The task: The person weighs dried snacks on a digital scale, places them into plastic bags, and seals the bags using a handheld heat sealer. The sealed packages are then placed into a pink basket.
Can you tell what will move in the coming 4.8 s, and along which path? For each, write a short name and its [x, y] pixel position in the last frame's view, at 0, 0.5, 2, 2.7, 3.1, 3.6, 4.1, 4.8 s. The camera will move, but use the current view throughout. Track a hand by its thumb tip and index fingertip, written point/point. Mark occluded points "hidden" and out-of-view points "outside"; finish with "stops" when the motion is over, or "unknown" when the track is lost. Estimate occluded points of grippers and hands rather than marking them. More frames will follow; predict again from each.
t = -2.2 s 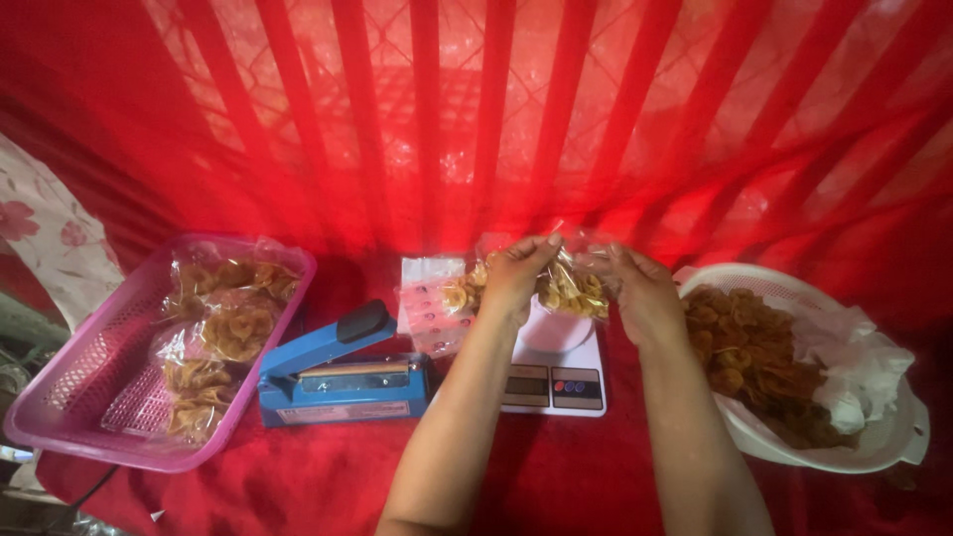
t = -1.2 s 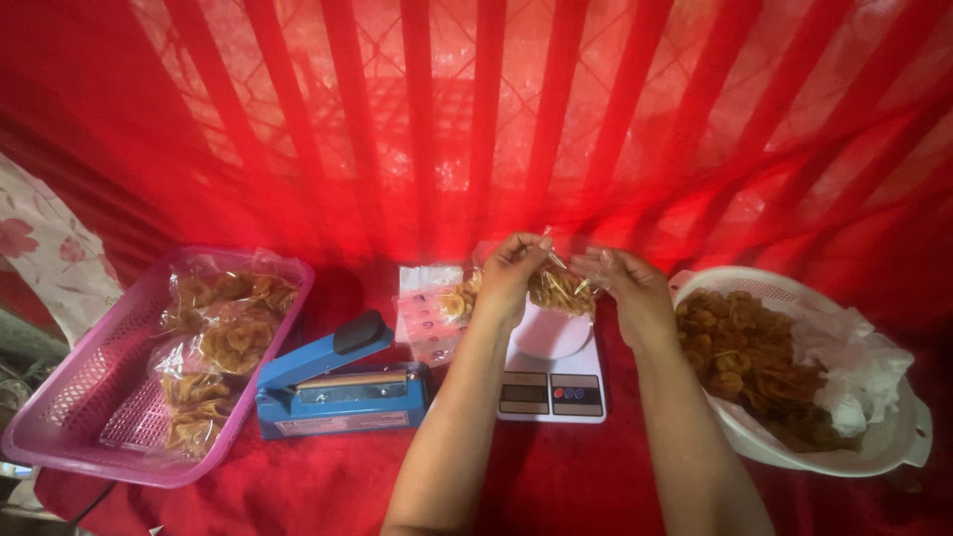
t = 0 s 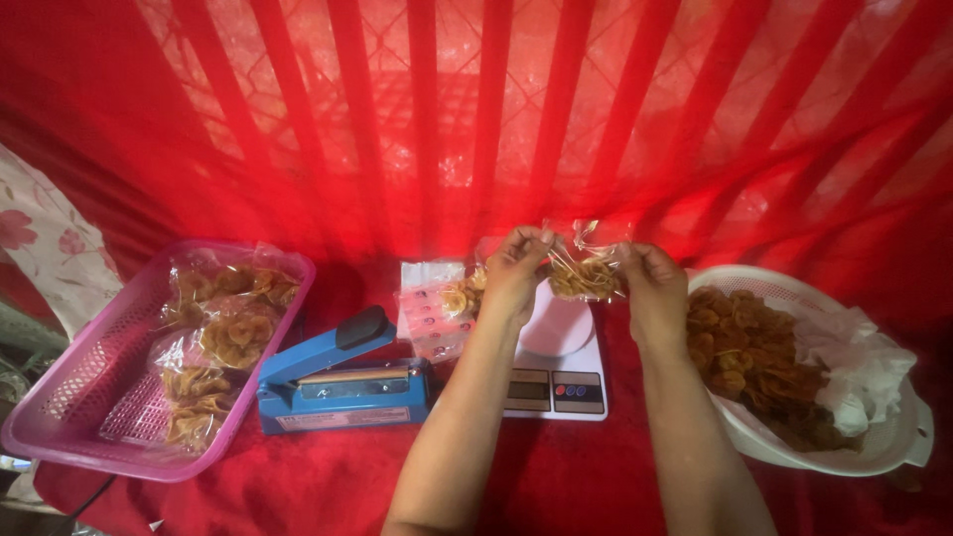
clear bag of banana chips: [585, 268] [587, 268] [581, 287] [516, 306] [371, 376] [348, 388] [342, 388] [337, 387]
left hand: [546, 236]/[547, 239] [552, 236]/[551, 235] [542, 290]/[538, 272] [462, 305]/[468, 292] [357, 419]/[344, 394] [331, 412]/[316, 388] [333, 405]/[307, 389] [349, 409]/[302, 393]
right hand: [625, 247]/[616, 246] [625, 245]/[612, 245] [611, 263]/[604, 258] [539, 277]/[523, 277] [364, 371]/[350, 366] [370, 401]/[342, 399] [373, 406]/[343, 400] [355, 393]/[315, 375]

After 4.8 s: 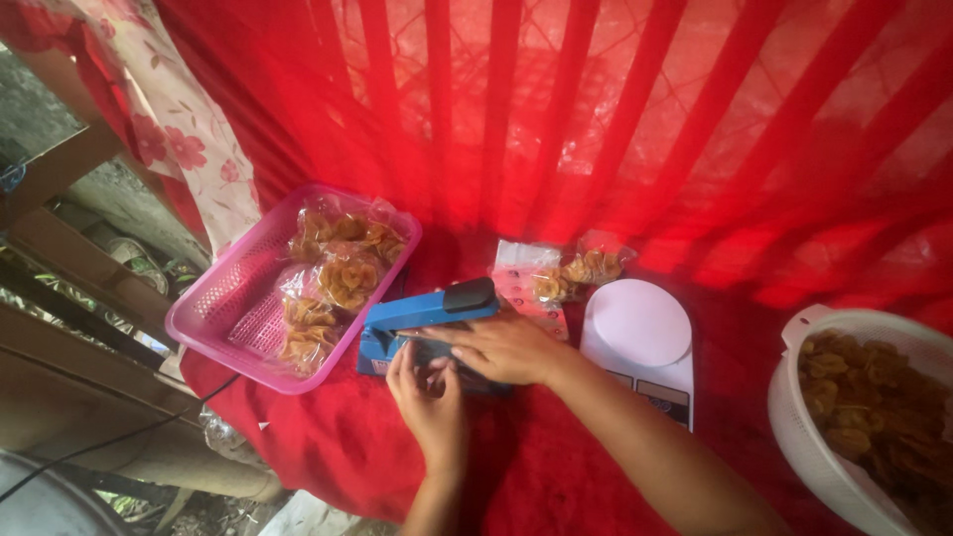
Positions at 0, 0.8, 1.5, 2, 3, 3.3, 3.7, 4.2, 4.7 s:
clear bag of banana chips: [444, 342] [442, 344] [442, 340] [448, 341] [449, 317] [448, 319] [449, 317] [449, 314] [449, 339]
right hand: [459, 352]/[427, 327] [465, 355]/[434, 320] [465, 348]/[434, 318] [490, 350]/[465, 319] [493, 347]/[478, 324] [493, 347]/[476, 328] [494, 345]/[476, 326] [496, 347]/[478, 325] [488, 321]/[465, 302]

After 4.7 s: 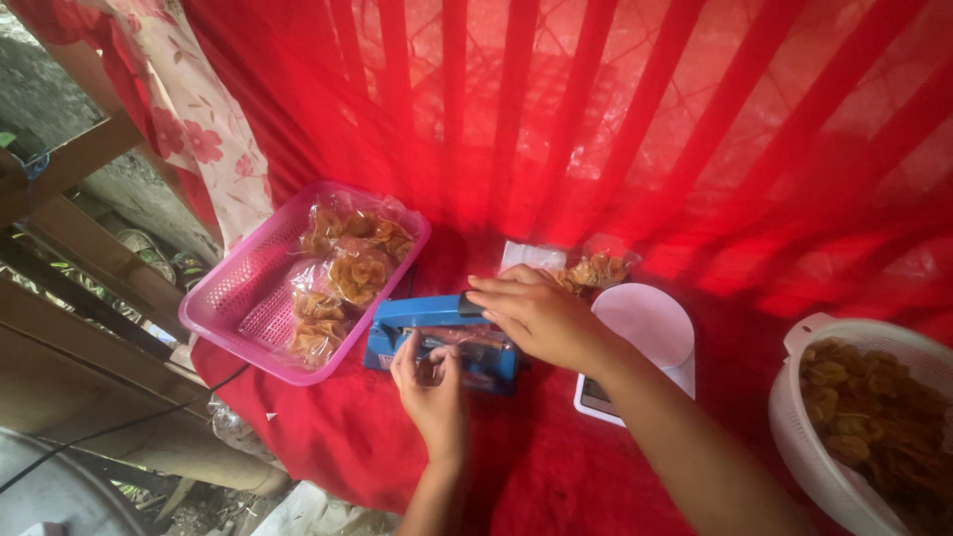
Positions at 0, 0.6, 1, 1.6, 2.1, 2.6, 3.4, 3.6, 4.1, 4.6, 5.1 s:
clear bag of banana chips: [454, 333] [451, 331] [448, 314] [450, 312] [450, 309] [449, 303] [527, 316] [569, 308] [615, 309] stops
left hand: [453, 350]/[420, 329] [452, 352]/[415, 333] [452, 352]/[406, 335] [445, 346]/[455, 357] [451, 344]/[456, 356] [449, 342]/[455, 353] [506, 316]/[518, 322] [577, 290]/[586, 296] [610, 299]/[613, 277] [609, 296]/[616, 282] [601, 292]/[608, 283]
right hand: [494, 315]/[471, 297] [500, 327]/[476, 309] [502, 342]/[480, 320] [499, 343]/[483, 323] [498, 341]/[484, 321] [498, 340]/[483, 319] [538, 346]/[534, 290] [564, 328]/[559, 300] [621, 308]/[609, 291] stops

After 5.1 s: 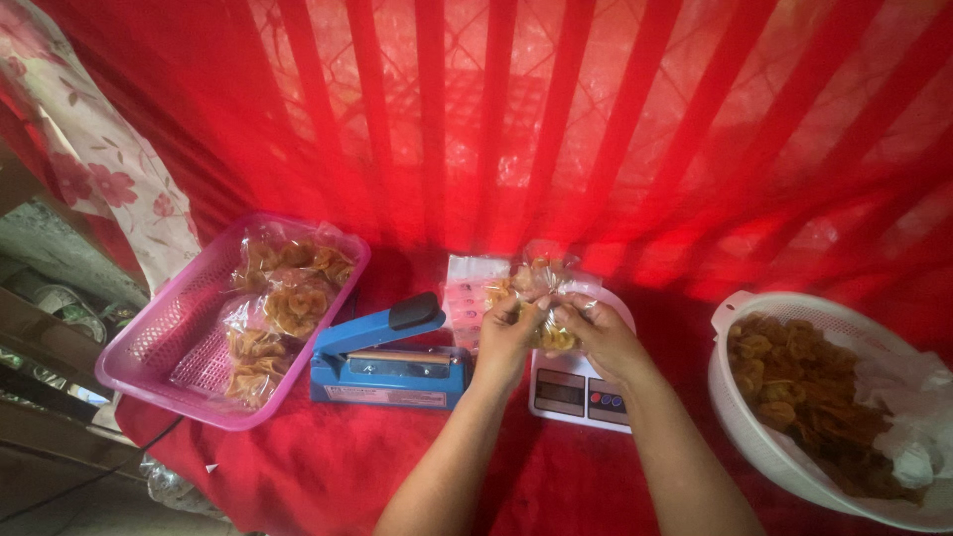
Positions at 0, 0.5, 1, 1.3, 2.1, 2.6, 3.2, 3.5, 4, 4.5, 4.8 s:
clear bag of banana chips: [557, 317] [566, 328] [449, 209] [295, 269] stops
clear plastic bag: hidden hidden hidden hidden hidden hidden hidden hidden [521, 318] [567, 287] [563, 310]
left hand: [543, 303]/[549, 293] [542, 304]/[532, 280] [532, 316]/[530, 303] [526, 308]/[523, 292] [497, 298]/[499, 285] [506, 349]/[502, 336] [500, 336]/[491, 331] [494, 331]/[488, 330] [519, 301]/[513, 288] [536, 306]/[543, 306] [542, 310]/[542, 315]
right hand: [562, 311]/[548, 304] [591, 302]/[582, 301] [442, 175]/[445, 188] [453, 206]/[449, 200] [516, 361]/[510, 347] [526, 359]/[513, 330] [528, 326]/[509, 316] [507, 353]/[496, 329] [540, 316]/[536, 312] [612, 266]/[602, 270] [564, 312]/[570, 293]

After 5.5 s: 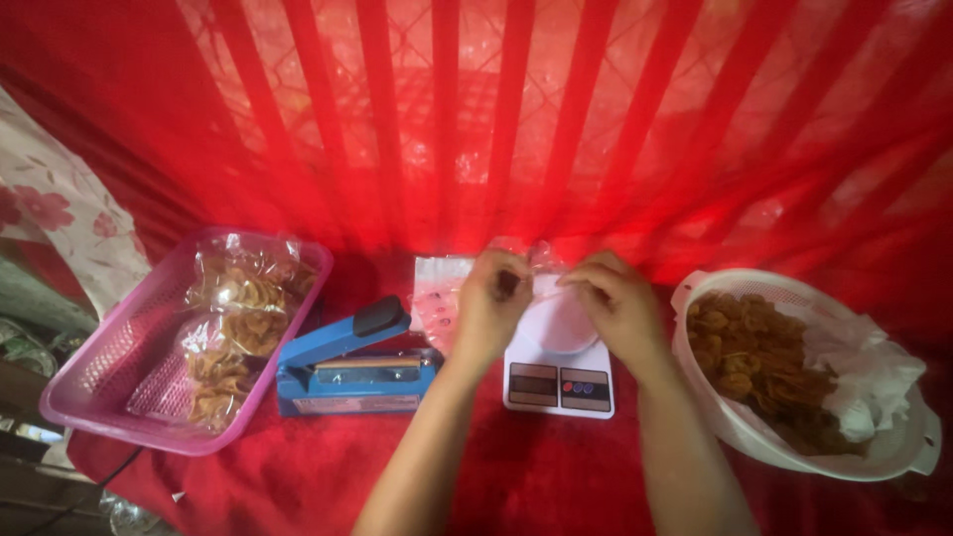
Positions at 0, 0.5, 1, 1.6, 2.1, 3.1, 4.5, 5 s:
clear plastic bag: [546, 295] [588, 270] [619, 285] [609, 291] [620, 290] [627, 303] [622, 289] [603, 277]
left hand: [529, 285]/[525, 279] [576, 273]/[591, 253] [598, 286]/[612, 266] [607, 295]/[615, 265] [604, 296]/[616, 262] [613, 311]/[629, 276] [611, 300]/[619, 266] [593, 280]/[596, 252]
right hand: [580, 289]/[567, 281] [730, 322]/[722, 312] [768, 309]/[763, 308] [645, 292]/[624, 277] [742, 309]/[738, 305] [658, 289]/[643, 281] [675, 262]/[662, 248] [774, 257]/[773, 257]

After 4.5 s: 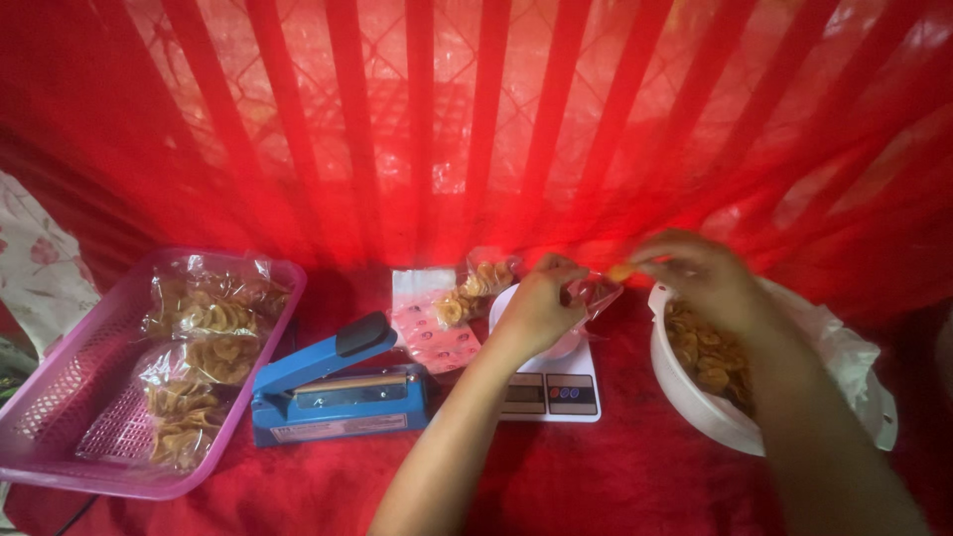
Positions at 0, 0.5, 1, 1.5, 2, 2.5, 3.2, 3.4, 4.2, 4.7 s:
clear plastic bag: [593, 298] [574, 286] [578, 286] [580, 288] [579, 283] [581, 284] [578, 283] [576, 280] [592, 304] [567, 290]
left hand: [582, 309]/[588, 275] [564, 290]/[566, 262] [569, 287]/[570, 257] [569, 288]/[572, 260] [568, 290]/[569, 258] [570, 287]/[571, 256] [568, 286]/[569, 253] [566, 284]/[568, 251] [582, 314]/[595, 283] [559, 290]/[563, 262]
right hand: [642, 269]/[629, 257] [729, 260]/[727, 261] [732, 323]/[718, 310] [725, 343]/[717, 334] [723, 346]/[717, 336] [726, 338]/[714, 331] [737, 312]/[730, 289] [747, 323]/[744, 324] [614, 302]/[597, 286] [739, 318]/[735, 310]

